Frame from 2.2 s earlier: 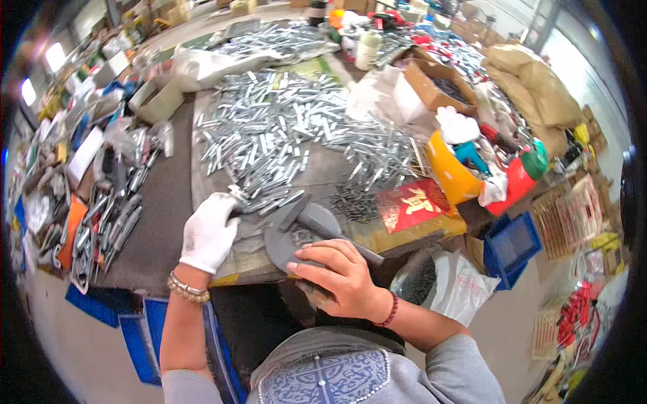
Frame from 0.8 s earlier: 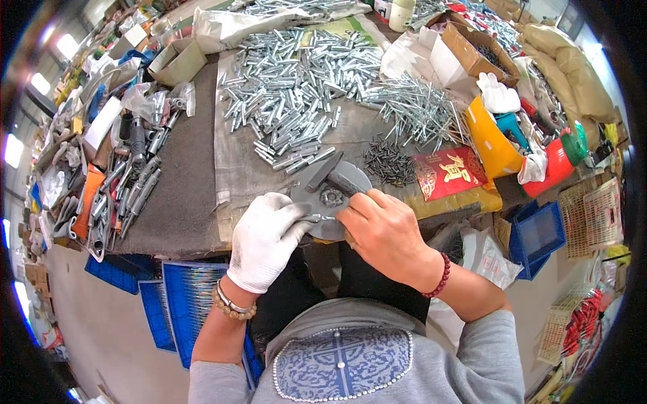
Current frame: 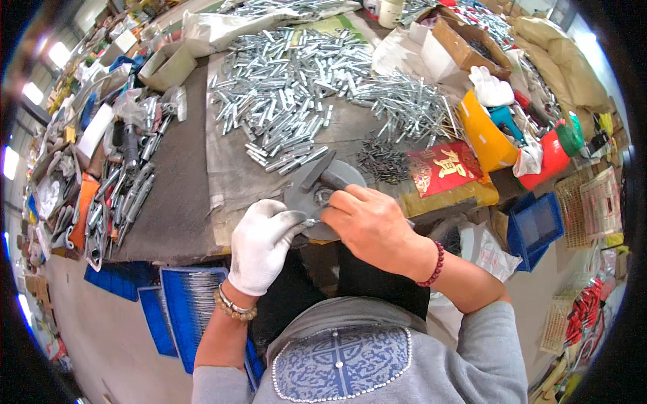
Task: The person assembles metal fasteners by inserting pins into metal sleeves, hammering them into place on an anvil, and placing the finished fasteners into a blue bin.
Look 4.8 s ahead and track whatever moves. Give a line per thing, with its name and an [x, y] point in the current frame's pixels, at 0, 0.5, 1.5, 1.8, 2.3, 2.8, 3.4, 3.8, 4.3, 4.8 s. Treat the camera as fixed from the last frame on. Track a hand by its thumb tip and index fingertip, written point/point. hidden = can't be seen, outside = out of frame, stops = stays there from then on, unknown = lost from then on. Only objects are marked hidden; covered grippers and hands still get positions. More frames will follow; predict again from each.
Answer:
dark steel hammer: [339, 184] [339, 184] [339, 184] [339, 184] [339, 184] [339, 184] [353, 187] [350, 210] [346, 193] [350, 188]
thin silver pin: [318, 221] [333, 219] [335, 218] hidden hidden hidden [338, 215] [334, 217] [338, 218] [327, 247]
left hand: [298, 228]/[299, 218] [294, 230]/[294, 221] [299, 230]/[299, 219] [299, 228]/[300, 219] [301, 228]/[300, 217] [298, 230]/[295, 218] [301, 227]/[301, 217] [302, 229]/[302, 218] [302, 227]/[301, 216] [296, 247]/[286, 220]
right hand: [337, 228]/[336, 225] [428, 154]/[416, 144] [357, 198]/[339, 184] [321, 218]/[293, 184] [316, 228]/[293, 202] [314, 229]/[287, 201] [371, 208]/[360, 174] [376, 234]/[350, 202] [370, 217]/[346, 191] [340, 273]/[335, 256]

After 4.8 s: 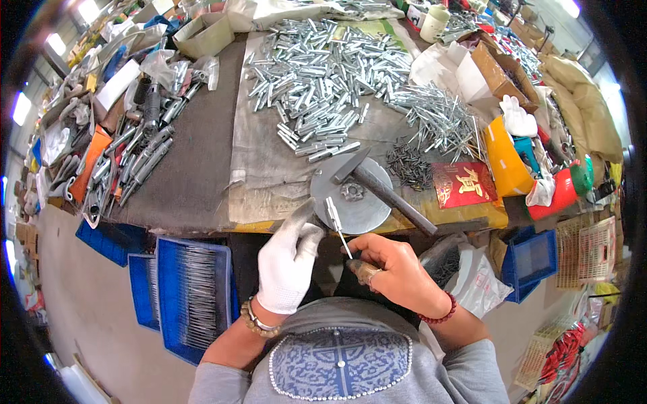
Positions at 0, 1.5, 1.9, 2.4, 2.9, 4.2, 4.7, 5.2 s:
silver metal sleeve: hidden hidden hidden [277, 143] [299, 176] [326, 214] stops
thin silver pin: hidden hidden hidden hidden hidden [343, 215] [355, 216] [358, 215]
left hand: [313, 236]/[308, 207] [193, 262]/[185, 265] [152, 210]/[152, 204] [280, 154]/[281, 139] [293, 184]/[290, 172] [320, 219]/[320, 209] stops
right hand: [353, 269]/[350, 251] [349, 222]/[356, 186] [332, 231]/[331, 198] [321, 234]/[318, 198] [438, 152]/[434, 150] [361, 226]/[364, 223] [426, 203]/[426, 187] [421, 195]/[421, 192]

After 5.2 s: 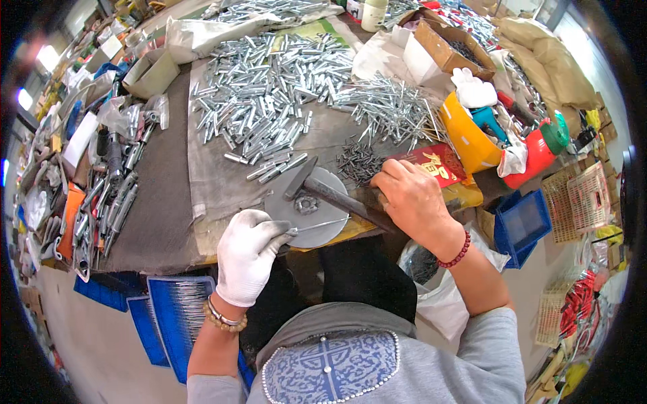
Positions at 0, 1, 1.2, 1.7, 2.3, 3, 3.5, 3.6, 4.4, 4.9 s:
dark steel hammer: [339, 199] [339, 199] [339, 199] [339, 199] [339, 199] [328, 232] [329, 200] stops
silver metal sleeve: [289, 232] [297, 229] [298, 230] [296, 229] [298, 229] [290, 230] [293, 230] [294, 233] [273, 242] [198, 306]
thin silver pin: [320, 224] [314, 226] [312, 227] [316, 226] [319, 227] [341, 226] [316, 229] [317, 238] [294, 272] hidden
left hand: [285, 238]/[283, 229] [292, 235]/[289, 224] [293, 236]/[291, 224] [290, 239]/[287, 225] [291, 236]/[290, 223] [289, 238]/[286, 226] [287, 239]/[286, 225] [287, 239]/[285, 225] [280, 259]/[252, 232] [197, 305]/[185, 304]
right hand: [383, 191]/[382, 189] [332, 235]/[319, 217] [325, 233]/[312, 217] [316, 232]/[290, 206] [320, 230]/[288, 201] [362, 250]/[331, 227] [339, 239]/[331, 226] [339, 251]/[339, 238] [313, 296]/[300, 274] [309, 232]/[311, 199]

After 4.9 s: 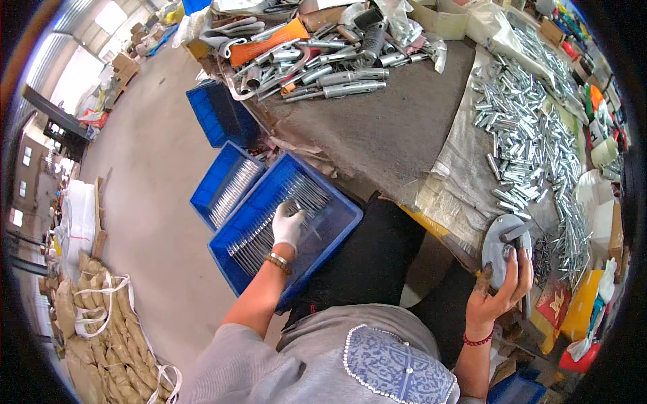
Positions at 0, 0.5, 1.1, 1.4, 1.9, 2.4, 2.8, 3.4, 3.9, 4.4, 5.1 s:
silver metal sleeve: hidden hidden hidden [478, 159] [467, 156] [473, 244] [475, 250] [478, 251] [474, 252] stops
thin silver pin: hidden hidden hidden hidden hidden hidden [560, 288] [495, 269] [493, 270] stops
left hand: [302, 210]/[291, 198] [289, 193]/[276, 189] [456, 165]/[465, 156] [475, 170]/[481, 159] [466, 168]/[471, 155] [472, 239]/[474, 232] [469, 250]/[474, 243] [470, 254]/[477, 245] [467, 254]/[474, 247] stops
right hand: [487, 268]/[513, 251] [487, 270]/[512, 253] [467, 271]/[491, 248] [461, 266]/[485, 241] [565, 286]/[574, 275] [563, 279]/[563, 279] [561, 295]/[565, 287] [502, 295]/[504, 288] [499, 293]/[502, 290] [518, 296]/[528, 284] [530, 291]/[534, 278]

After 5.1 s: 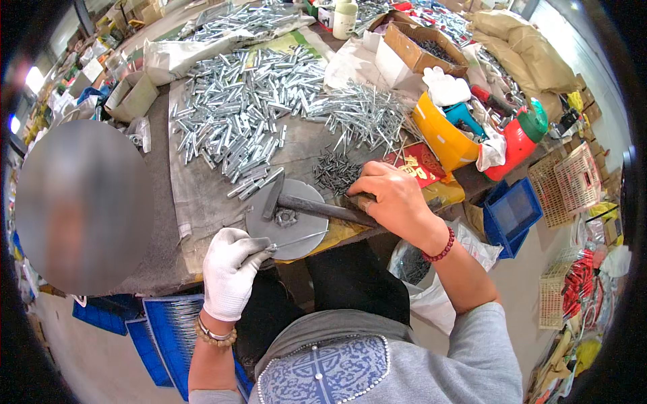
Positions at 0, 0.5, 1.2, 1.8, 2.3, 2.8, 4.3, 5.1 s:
thin silver pin: [301, 239] [290, 241] [290, 246] hidden hidden hidden hidden [304, 242]
right hand: [367, 199]/[355, 190] [342, 199]/[339, 191] [298, 239]/[286, 232] [292, 243]/[286, 238] [286, 249]/[280, 239] [293, 241]/[272, 220] [288, 243]/[258, 231] [332, 218]/[314, 196]

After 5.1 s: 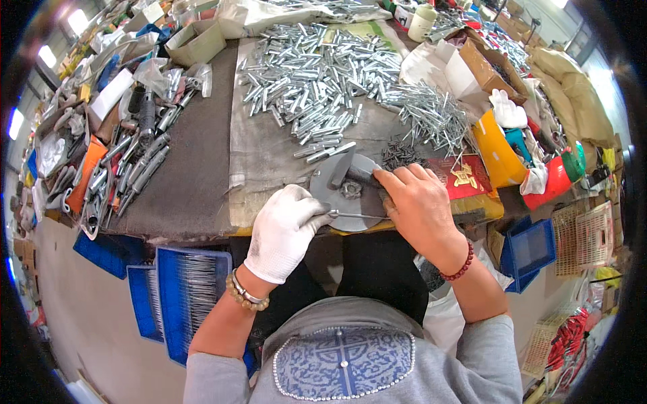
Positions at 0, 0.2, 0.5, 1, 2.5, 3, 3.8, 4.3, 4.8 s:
dark steel hammer: [368, 180] [376, 184] [366, 214] [369, 187] [374, 186] stops
silver metal sleeve: [330, 213] [329, 213] [324, 213] [328, 213] [199, 285] hidden hidden hidden hidden
thin silver pin: [361, 216] [362, 217] [367, 201] [355, 210] hidden hidden hidden hidden hidden
silver metal sleeve: hidden hidden hidden hidden hidden hidden hidden [275, 172] [320, 208]
left hand: [325, 219]/[324, 210] [323, 219]/[322, 210] [322, 221]/[320, 211] [322, 220]/[323, 209] [204, 285]/[194, 285] [189, 278]/[183, 282] [294, 156]/[302, 138] [283, 180]/[272, 141] [321, 215]/[321, 204]
right hand: [391, 200]/[381, 175] [397, 209]/[385, 176] [392, 235]/[368, 213] [391, 213]/[371, 188] [381, 213]/[374, 199] [384, 219]/[378, 204] [351, 250]/[342, 232] [450, 149]/[450, 134] [443, 153]/[447, 140]

